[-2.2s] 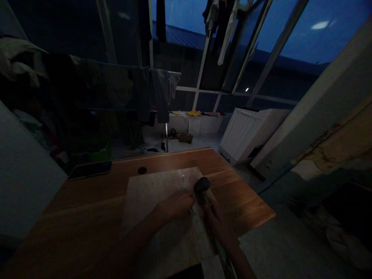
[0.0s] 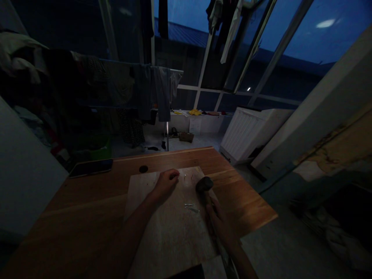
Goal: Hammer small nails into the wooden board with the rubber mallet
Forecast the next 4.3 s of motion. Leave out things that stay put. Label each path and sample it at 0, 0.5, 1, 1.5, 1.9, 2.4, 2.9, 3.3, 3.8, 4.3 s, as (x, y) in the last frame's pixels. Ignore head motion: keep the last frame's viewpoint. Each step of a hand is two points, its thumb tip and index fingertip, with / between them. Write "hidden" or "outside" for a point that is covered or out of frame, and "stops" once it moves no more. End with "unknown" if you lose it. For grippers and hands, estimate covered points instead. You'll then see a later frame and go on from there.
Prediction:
black rubber mallet: (213, 215) (214, 215) (200, 202) (193, 200) (211, 213) (211, 213) (211, 214) (211, 213) (204, 209) (189, 198)
small metal nail: hidden hidden hidden hidden hidden (188, 204) (171, 179) stops
left hand: (177, 178)/(180, 177) (178, 179)/(181, 178) (178, 179)/(181, 174) (179, 179)/(182, 174) (181, 182)/(182, 180) (185, 209)/(186, 208) (166, 182)/(170, 183) (168, 180)/(171, 183) (172, 180)/(175, 177) (172, 180)/(176, 175)
right hand: (208, 202)/(205, 194) (208, 202)/(204, 196) (193, 189)/(189, 181) (186, 189)/(183, 182) (205, 201)/(201, 194) (205, 200)/(202, 193) (205, 200)/(201, 193) (204, 200)/(201, 193) (196, 196)/(194, 189) (182, 186)/(180, 178)

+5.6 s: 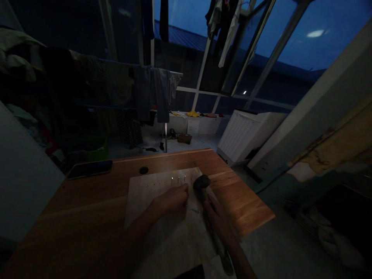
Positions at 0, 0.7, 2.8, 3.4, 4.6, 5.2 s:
black rubber mallet: hidden (211, 212) (210, 213) (210, 213) (210, 213) (176, 204)
small metal nail: (187, 205) (165, 180) stops
small metal nail: hidden hidden (195, 205) (185, 196) (160, 182) hidden
left hand: (183, 208)/(183, 207) (161, 183)/(163, 186) (191, 211)/(194, 207) (179, 199)/(182, 204) (159, 184)/(160, 183) (160, 184)/(165, 176)

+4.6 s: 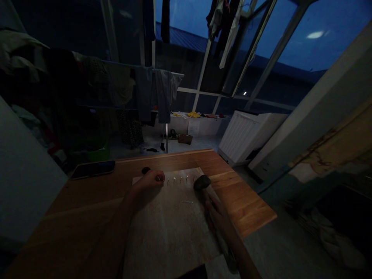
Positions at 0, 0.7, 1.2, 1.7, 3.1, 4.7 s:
black rubber mallet: (213, 213) (179, 204) (207, 216) (209, 214) (209, 214) (201, 214)
small metal nail: (189, 202) (189, 202) (189, 202) (193, 201) (157, 183) (158, 184)
left hand: (161, 184)/(162, 183) (162, 184)/(167, 176) (173, 182)/(175, 177) (189, 202)/(195, 204) (156, 185)/(158, 185) (184, 209)/(186, 214)
right hand: (206, 199)/(202, 192) (170, 190)/(167, 184) (201, 202)/(199, 192) (202, 200)/(200, 194) (204, 201)/(201, 195) (195, 202)/(190, 198)

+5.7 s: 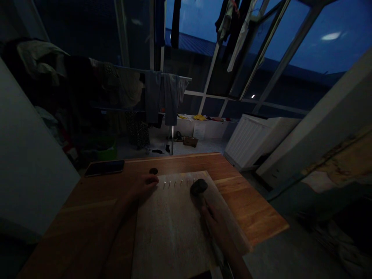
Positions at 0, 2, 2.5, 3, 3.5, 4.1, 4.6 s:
black rubber mallet: (209, 218) (174, 206) (201, 218) (205, 212) stops
pale wooden board: (184, 222) (184, 222) (184, 222) (187, 218) (225, 202) (207, 213) (179, 218)
left hand: (158, 184)/(158, 183) (160, 186)/(161, 176) (156, 185)/(155, 177) (158, 227)/(156, 212) (212, 227)/(210, 211) (180, 228)/(181, 221) (148, 216)/(150, 209)
right hand: (203, 205)/(199, 199) (166, 197)/(163, 192) (206, 216)/(203, 213) (231, 229)/(228, 217) (270, 212)/(271, 208) (257, 233)/(256, 220) (207, 230)/(191, 220)

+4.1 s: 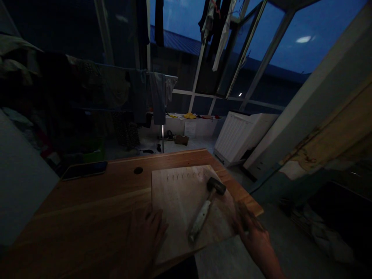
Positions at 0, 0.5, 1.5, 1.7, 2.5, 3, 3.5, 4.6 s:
pale wooden board: (191, 207) (163, 215) (163, 215) (163, 215) (163, 215) (163, 215) (163, 215) (165, 211)
small metal nail: (204, 174) (204, 174) (182, 174) hidden hidden hidden hidden hidden
small metal nail: (193, 175) (193, 175) (193, 175) (193, 175) (169, 179) hidden hidden hidden
small metal nail: (183, 177) (183, 177) (183, 177) (183, 177) (159, 181) hidden hidden hidden
small metal nail: (167, 179) (167, 179) (143, 182) hidden hidden hidden hidden hidden
left hand: (163, 224)/(166, 217) (131, 215)/(134, 208) (151, 182)/(149, 178) unknown
right hand: (236, 221)/(237, 209) (190, 223)/(175, 215) (180, 165)/(179, 168) (180, 165)/(179, 164) (173, 180)/(166, 180) (173, 181)/(168, 180) (170, 192)/(165, 185) (208, 212)/(206, 207)

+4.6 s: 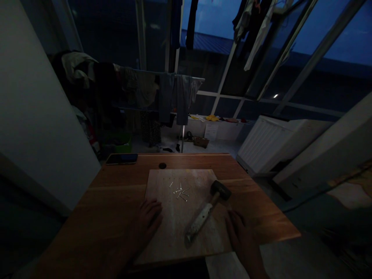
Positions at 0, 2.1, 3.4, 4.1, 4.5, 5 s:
pale wooden board: (184, 207) (134, 210) (180, 214) stops
right hand: (229, 219)/(226, 213) (180, 228)/(176, 218) (211, 208)/(210, 199) stops

